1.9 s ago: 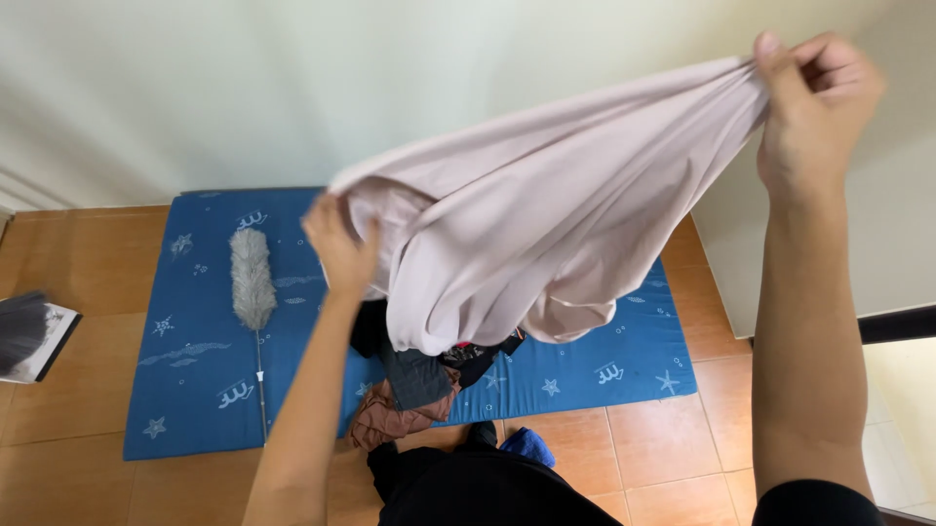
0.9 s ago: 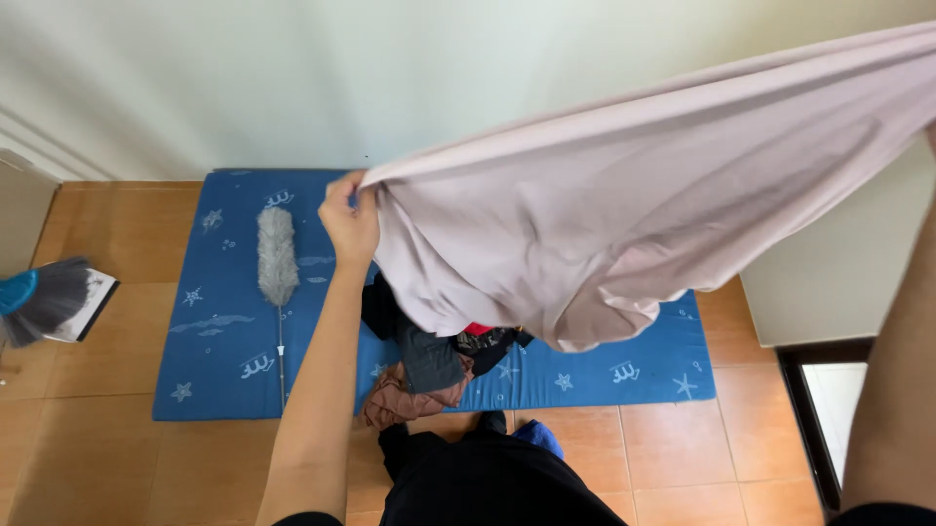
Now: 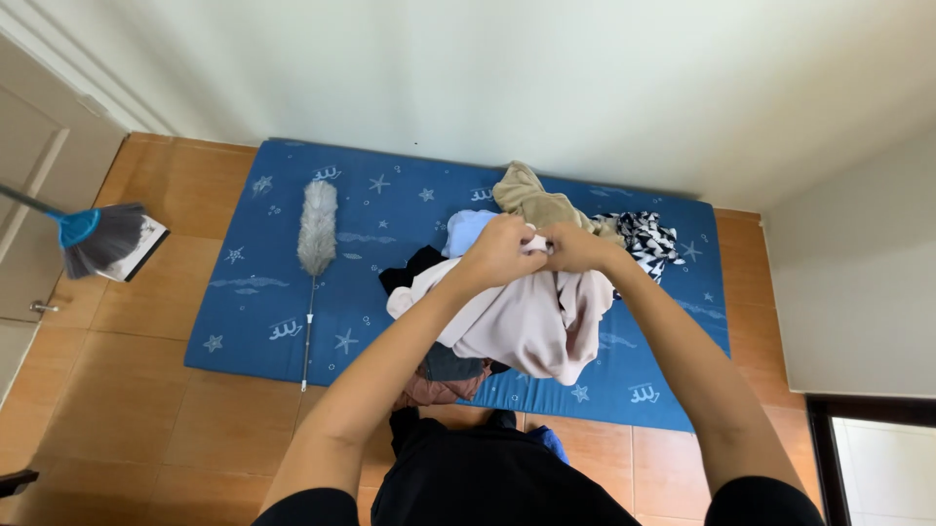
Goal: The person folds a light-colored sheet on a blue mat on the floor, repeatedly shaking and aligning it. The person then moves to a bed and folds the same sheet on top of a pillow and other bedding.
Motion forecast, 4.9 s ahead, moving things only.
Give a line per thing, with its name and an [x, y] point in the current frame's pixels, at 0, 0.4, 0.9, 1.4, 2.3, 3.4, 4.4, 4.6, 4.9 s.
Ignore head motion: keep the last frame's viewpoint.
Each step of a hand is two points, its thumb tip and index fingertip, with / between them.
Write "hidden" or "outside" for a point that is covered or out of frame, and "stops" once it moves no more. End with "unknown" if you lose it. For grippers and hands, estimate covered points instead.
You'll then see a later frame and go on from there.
pale pink sheet: [524, 314] [528, 300] [615, 259] [582, 291] [591, 258] [551, 243] [560, 280] [534, 284] [497, 290]
left hand: [540, 253]/[525, 247] [510, 288]/[520, 257] [448, 243]/[448, 232] [521, 266]/[522, 263] [436, 280]/[425, 268] [396, 140]/[404, 149] [549, 175]/[556, 183] [552, 186]/[564, 190] [519, 240]/[531, 202]
right hand: [535, 269]/[528, 244] [567, 251]/[572, 236] [767, 195]/[778, 189] [622, 266]/[631, 248] [731, 184]/[745, 185] [781, 181]/[778, 196] [622, 207]/[621, 200] [554, 227]/[570, 219] [559, 216]/[559, 220]

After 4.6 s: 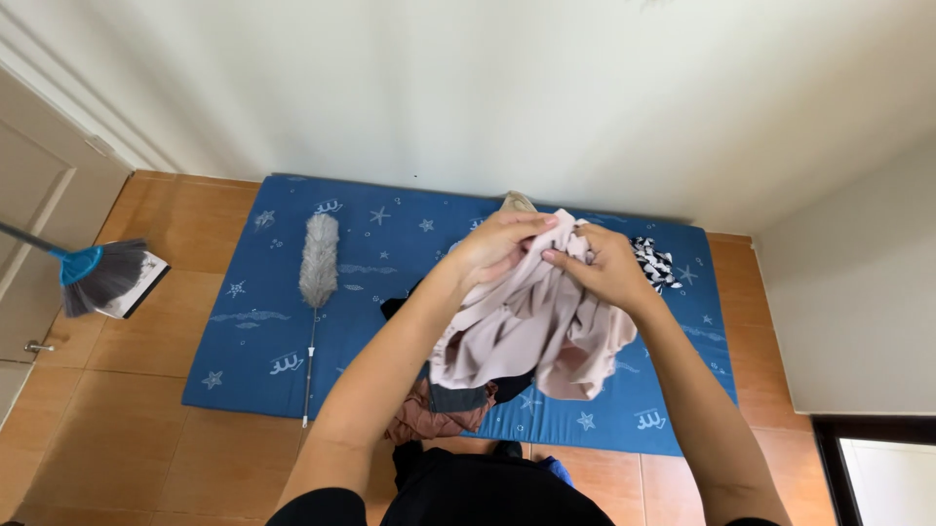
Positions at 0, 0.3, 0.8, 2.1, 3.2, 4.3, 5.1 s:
pale pink sheet: [534, 314] [498, 321] [503, 318] [522, 292] [603, 294] [526, 254] [591, 269]
left hand: [547, 220]/[559, 223] [518, 272]/[528, 236] [452, 251]/[450, 257] [495, 213]/[485, 184] [443, 251]/[447, 249] [382, 103]/[388, 110] [475, 287]/[468, 287]
right hand: [550, 259]/[566, 251] [555, 249]/[555, 252] [604, 234]/[590, 226] [598, 206]/[599, 214] [767, 165]/[770, 211] [675, 235]/[684, 197] [695, 194]/[691, 155]

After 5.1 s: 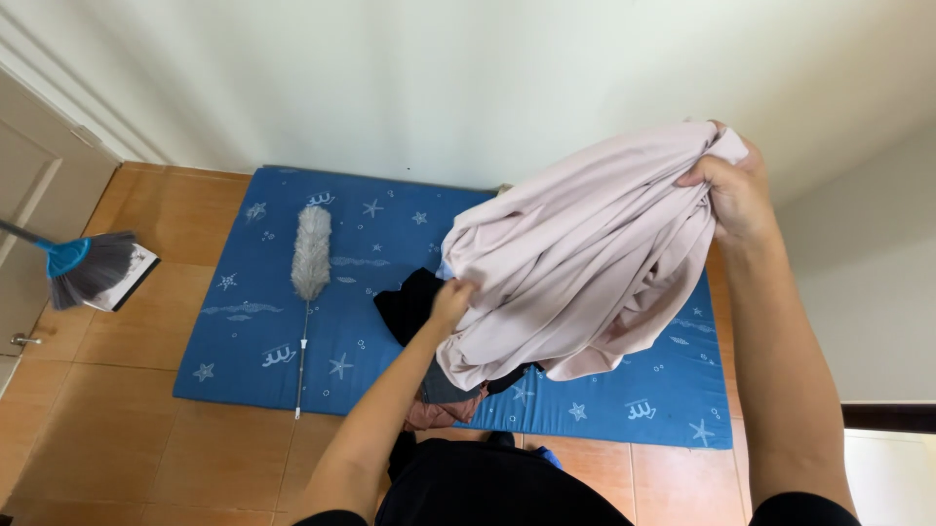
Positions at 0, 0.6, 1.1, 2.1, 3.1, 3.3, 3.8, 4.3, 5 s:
pale pink sheet: [585, 256] [618, 281] [598, 280] [465, 291] [489, 256] [540, 248] [616, 243] [639, 270] [528, 268]
left hand: [470, 275]/[463, 276] [529, 274]/[503, 246] [477, 174]/[475, 169] [466, 170]/[464, 179] [295, 175]/[300, 163] [301, 186]/[300, 171] [460, 315]/[459, 308] [509, 359]/[497, 327] [407, 230]/[396, 257]
right hand: [687, 177]/[684, 139] [731, 237]/[726, 207] [738, 216]/[738, 190] [515, 241]/[511, 241] [653, 187]/[645, 201] [748, 141]/[732, 163] [765, 106]/[725, 111] [795, 119]/[755, 136] [698, 172]/[692, 195]

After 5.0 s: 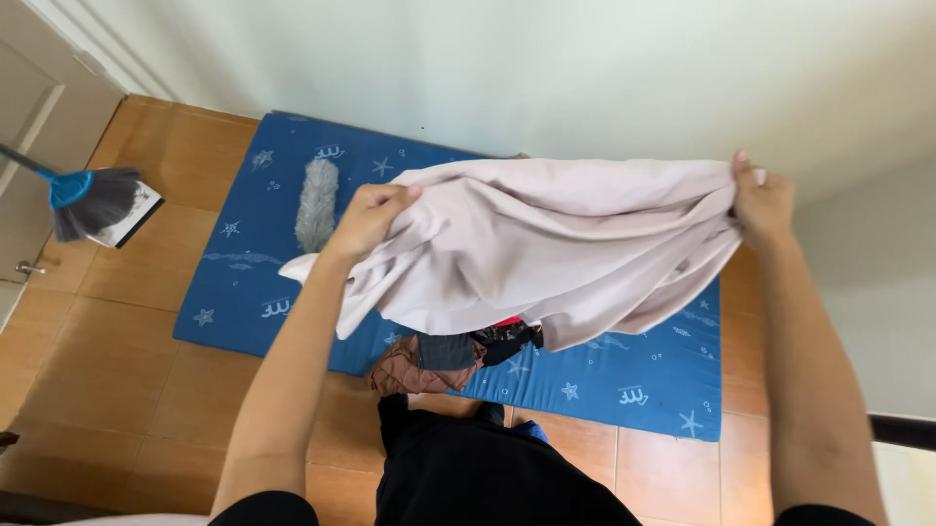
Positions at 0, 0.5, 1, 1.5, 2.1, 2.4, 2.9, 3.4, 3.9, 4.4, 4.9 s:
pale pink sheet: [541, 248] [490, 268] [487, 269] [549, 232] [553, 257] [553, 261] [542, 255] [484, 251] [441, 259] [441, 265] [465, 260]
left hand: [417, 196]/[402, 224] [493, 190]/[487, 207] [409, 213]/[391, 217] [504, 304]/[496, 277] [452, 230]/[439, 218] [511, 270]/[505, 284] [493, 221]/[497, 235] [340, 160]/[368, 142] [390, 154]/[423, 143] [415, 182]/[446, 170] [371, 169]/[411, 154]
right hand: [738, 161]/[727, 186] [514, 229]/[510, 217] [572, 200]/[566, 206] [628, 160]/[621, 165] [673, 178]/[654, 172] [653, 174]/[633, 167] [638, 184]/[614, 181] [593, 281]/[585, 273] [492, 236]/[488, 247] [476, 237]/[481, 219] [532, 194]/[526, 185]

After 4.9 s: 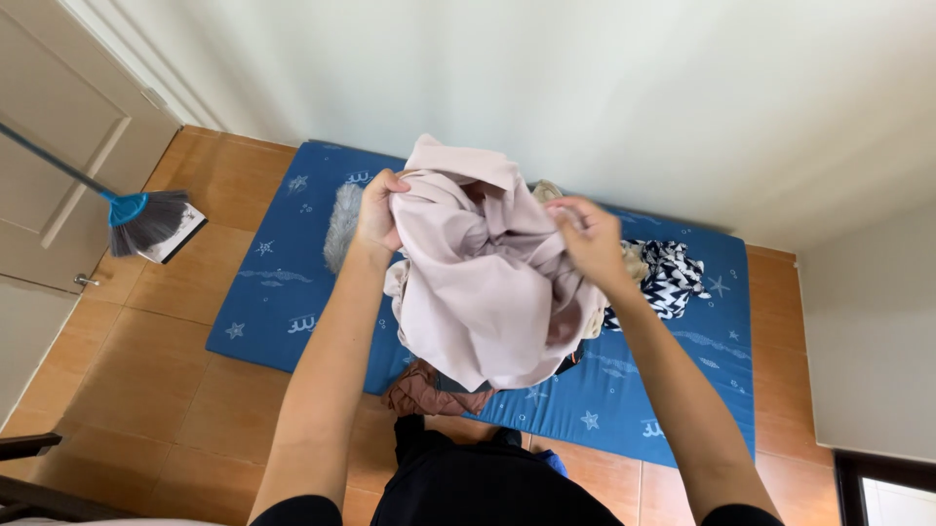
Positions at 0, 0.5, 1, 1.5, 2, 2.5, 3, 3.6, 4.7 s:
pale pink sheet: [490, 270] [483, 288] [540, 294] [592, 277] [587, 277] [544, 302] [519, 289] [482, 307] [567, 263]
left hand: [402, 182]/[440, 169] [453, 185]/[469, 202] [470, 251]/[467, 274] [530, 270]/[529, 268] [483, 208]/[493, 192] [448, 217]/[455, 196] [484, 232]/[483, 233] [493, 248]/[494, 236] [313, 200]/[321, 201]
right hand: [556, 208]/[550, 199] [517, 252]/[510, 245] [607, 232]/[595, 219] [679, 207]/[667, 192] [741, 209]/[725, 214] [648, 317]/[644, 315] [572, 247]/[571, 214] [504, 272]/[495, 256] [880, 226]/[871, 225]

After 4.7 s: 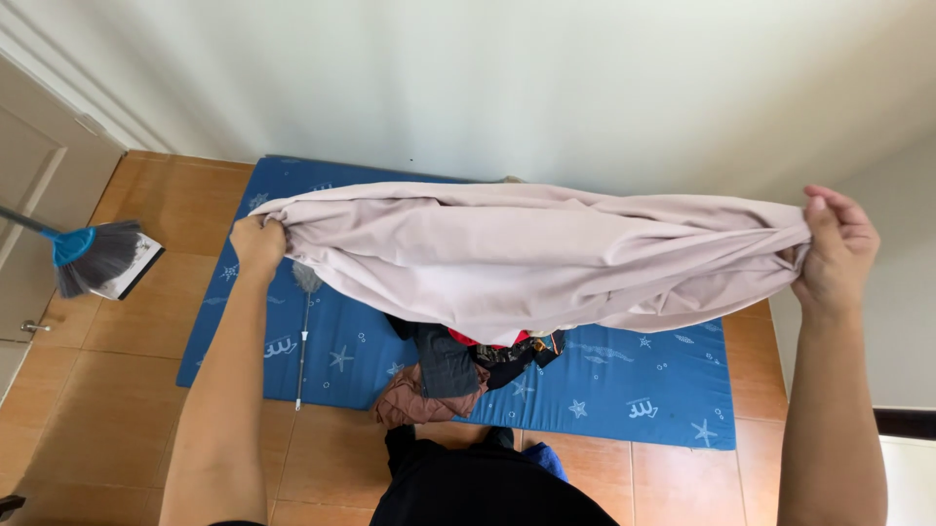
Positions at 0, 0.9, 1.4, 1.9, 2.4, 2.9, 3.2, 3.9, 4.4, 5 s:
pale pink sheet: [534, 260] [559, 302] [570, 292] [560, 285] [584, 299] [539, 259] [544, 303] [456, 316] [444, 315] [434, 311]
left hand: [273, 220]/[282, 220] [538, 261]/[534, 222] [585, 259]/[580, 249] [606, 293]/[570, 270] [519, 300]/[505, 299] [444, 216]/[444, 201] [426, 275]/[422, 277] [466, 310]/[461, 308] [463, 313]/[460, 310] [459, 284]/[456, 284]
right hand: [819, 199]/[811, 199] [725, 98]/[684, 134] [764, 102]/[738, 142] [776, 61]/[738, 109] [822, 126]/[776, 162] outside [757, 181]/[748, 209] [498, 294]/[493, 276] [480, 294]/[471, 286] [473, 294]/[473, 280]

